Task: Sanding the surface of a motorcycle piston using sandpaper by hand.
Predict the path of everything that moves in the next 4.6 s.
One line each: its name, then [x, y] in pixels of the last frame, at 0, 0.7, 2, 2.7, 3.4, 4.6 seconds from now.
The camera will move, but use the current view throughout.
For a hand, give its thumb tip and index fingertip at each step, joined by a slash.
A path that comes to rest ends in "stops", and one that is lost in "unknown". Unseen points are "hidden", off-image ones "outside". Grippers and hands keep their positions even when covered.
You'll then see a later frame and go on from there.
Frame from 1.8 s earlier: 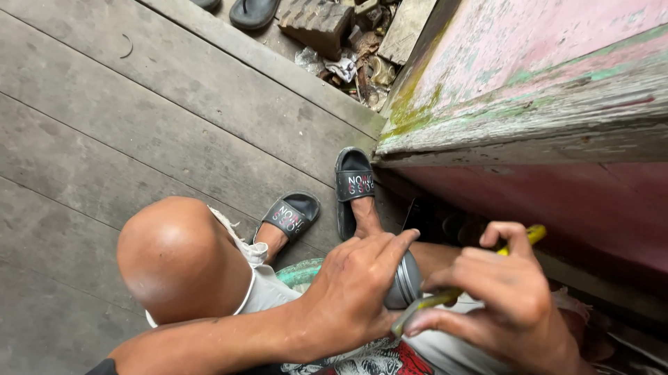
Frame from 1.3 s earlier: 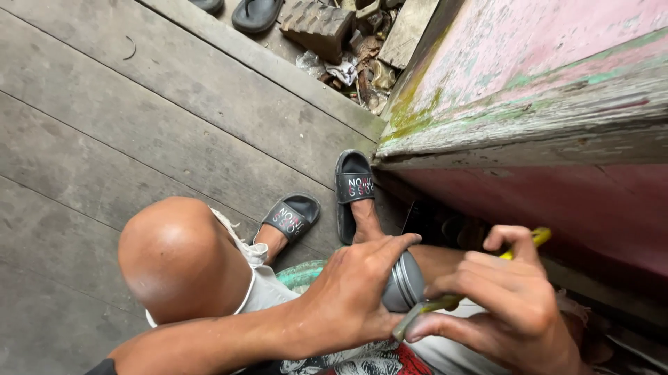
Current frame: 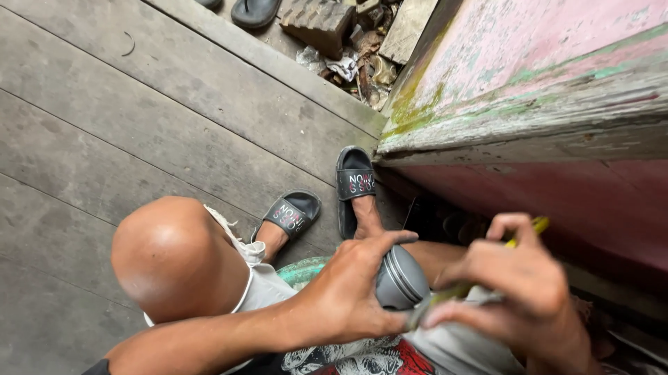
grey metal piston: [398, 280] [398, 298] [400, 319] [403, 283] [399, 285] [398, 274]
yellow stick with sandpaper tip: [476, 273] [476, 286] [467, 294] [465, 283] [506, 257] [486, 277]
left hand: [408, 319]/[407, 233] [405, 344]/[422, 275] [398, 366]/[420, 279] [398, 267]/[408, 214] [427, 320]/[404, 235] [412, 304]/[414, 229]
right hand: [421, 323]/[441, 292] [423, 355]/[446, 307] [424, 368]/[440, 321] [399, 337]/[426, 301] [463, 275]/[501, 249] [426, 321]/[462, 296]

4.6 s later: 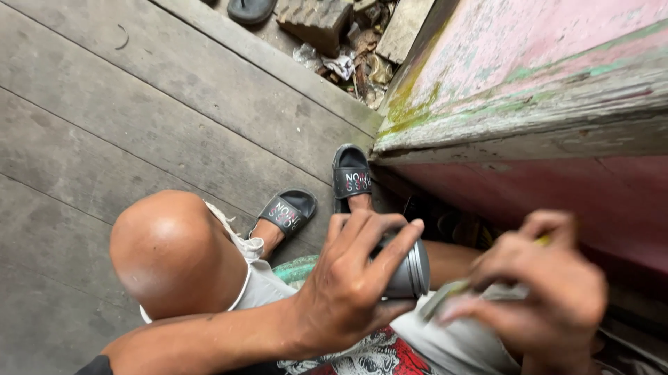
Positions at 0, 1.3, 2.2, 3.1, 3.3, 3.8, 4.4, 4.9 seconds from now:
yellow stick with sandpaper tip: [491, 273] [505, 244] [508, 248] [502, 269] [502, 265] [496, 285] [507, 259] [504, 281]
left hand: [415, 300]/[419, 223] [409, 268]/[417, 221] [413, 263]/[421, 221] [408, 270]/[421, 224] [417, 287]/[421, 225] [417, 306]/[425, 228] [411, 307]/[425, 225] [418, 314]/[430, 229]
right hand: [428, 317]/[466, 292] [463, 249]/[498, 240] [462, 262]/[511, 238] [449, 299]/[501, 280] [445, 298]/[500, 277] [422, 337]/[471, 312] [447, 280]/[503, 276] [446, 316]/[494, 308]

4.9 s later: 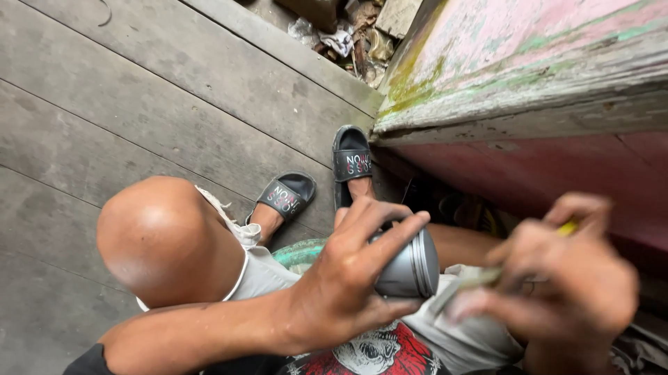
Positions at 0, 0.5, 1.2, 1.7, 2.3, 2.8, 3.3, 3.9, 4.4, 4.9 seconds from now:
yellow stick with sandpaper tip: [506, 268] [506, 266] [500, 267] [508, 240] [499, 275] [508, 257] [512, 279] [524, 276] [535, 256] [499, 251]
left hand: [417, 302]/[429, 215] [415, 302]/[422, 217] [413, 309]/[426, 221] [427, 299]/[430, 255] [410, 293]/[422, 223] [410, 293]/[420, 223] [409, 296]/[423, 226] [409, 292]/[422, 222] [410, 297]/[422, 232] [422, 295]/[419, 233]
right hand: [445, 304]/[496, 295] [425, 317]/[474, 302] [440, 315]/[490, 302] [478, 261]/[519, 218] [414, 331]/[459, 302] [433, 296]/[487, 283] [423, 337]/[489, 313] [460, 334]/[500, 300] [496, 285]/[567, 251] [453, 286]/[487, 241]

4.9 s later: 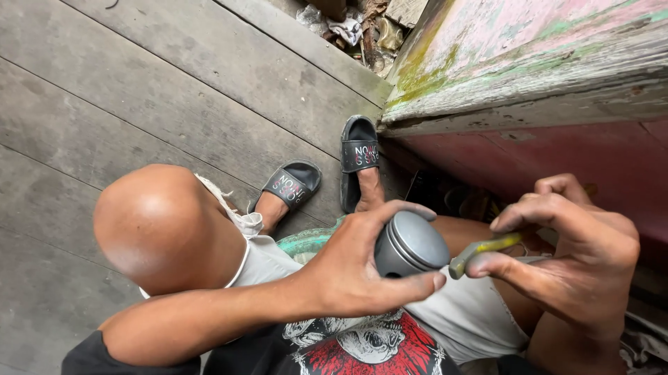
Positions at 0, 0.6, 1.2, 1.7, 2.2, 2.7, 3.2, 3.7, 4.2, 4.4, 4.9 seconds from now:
grey metal piston: [408, 249] [410, 256] [413, 260] [416, 262] [415, 256] [413, 256] [415, 257] [413, 255] [413, 262] [412, 262] [407, 259]
yellow stick with sandpaper tip: [511, 240] [499, 260] [519, 270] [506, 268] [534, 245] [520, 275] [508, 263] [537, 243] [510, 274] [515, 277] [505, 261]
left hand: [433, 283]/[430, 221] [415, 268]/[423, 209] [420, 280]/[431, 211] [421, 284]/[432, 213] [416, 246]/[429, 203] [413, 271]/[428, 203] [412, 276]/[427, 206] [414, 248]/[423, 201] [417, 286]/[428, 213] [417, 282]/[431, 215] [428, 293]/[425, 214]
right hand: [462, 275]/[499, 229] [419, 305]/[455, 293] [447, 329]/[464, 306] [415, 314]/[458, 308] [448, 264]/[488, 265] [439, 324]/[461, 304] [420, 302]/[465, 304] [469, 262]/[506, 245] [415, 330]/[458, 314] [416, 333]/[456, 319] [424, 301]/[467, 304]

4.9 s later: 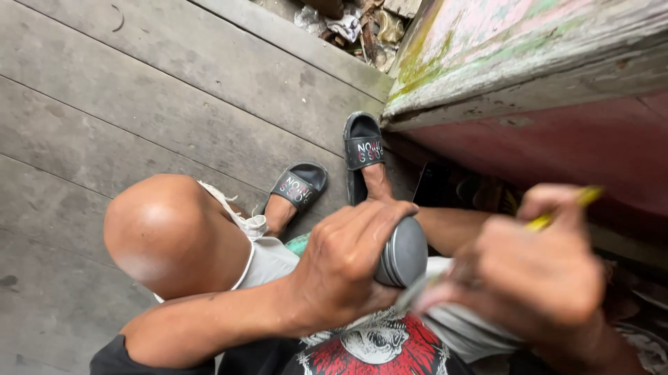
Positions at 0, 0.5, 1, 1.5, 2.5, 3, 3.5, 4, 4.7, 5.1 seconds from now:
grey metal piston: [398, 252] [398, 253] [400, 258] [400, 257] [404, 264] [402, 259] [401, 262] [402, 272] [401, 244] [407, 236]
yellow stick with sandpaper tip: [496, 250] [523, 230] [501, 261] [496, 242] [501, 252] [501, 232] [523, 252] [541, 221] [509, 235] [497, 230]
left hand: [421, 286]/[413, 206] [408, 279]/[412, 209] [407, 292]/[417, 222] [408, 300]/[418, 232] [417, 320]/[418, 261] [414, 305]/[417, 259] [412, 309]/[418, 259] [410, 312]/[425, 245] [414, 282]/[419, 209] [414, 264]/[412, 187]
right hand: [414, 294]/[458, 295] [440, 259]/[478, 269] [403, 318]/[448, 301] [431, 291]/[461, 279] [431, 320]/[471, 297] [443, 271]/[479, 266] [465, 288]/[486, 292] [511, 265]/[549, 223] [487, 266]/[487, 247] [428, 308]/[456, 267]

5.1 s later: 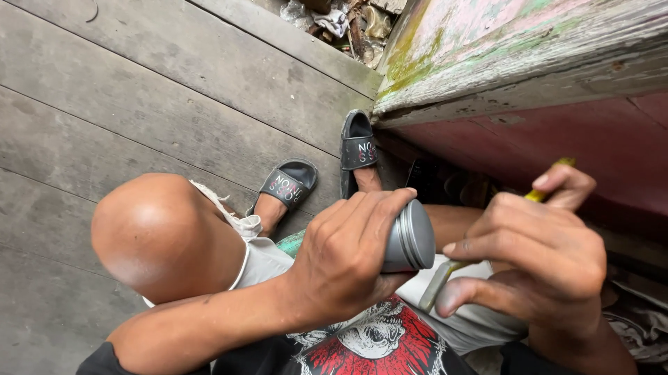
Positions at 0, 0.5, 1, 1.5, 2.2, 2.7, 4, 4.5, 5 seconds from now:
grey metal piston: [404, 237] [410, 248] [410, 249] [408, 246] [413, 255] [414, 260] [405, 246] [413, 254] [417, 264]
yellow stick with sandpaper tip: [494, 231] [525, 255] [508, 239] [556, 217] [550, 247] [507, 263] [527, 236] [529, 253] [558, 246]
left hand: [411, 265]/[409, 188] [404, 221]/[413, 191] [405, 226]/[414, 195] [419, 250]/[415, 193] [425, 275]/[426, 201] [426, 281]/[427, 208] [417, 266]/[416, 198] [417, 247]/[427, 206] [421, 242]/[431, 214]
right hand: [426, 309]/[453, 268] [432, 308]/[466, 289] [429, 289]/[461, 276] [485, 252]/[507, 216] [475, 281]/[480, 271] [419, 331]/[447, 293] [427, 283]/[465, 276] [425, 302]/[453, 285] [502, 318]/[488, 256]

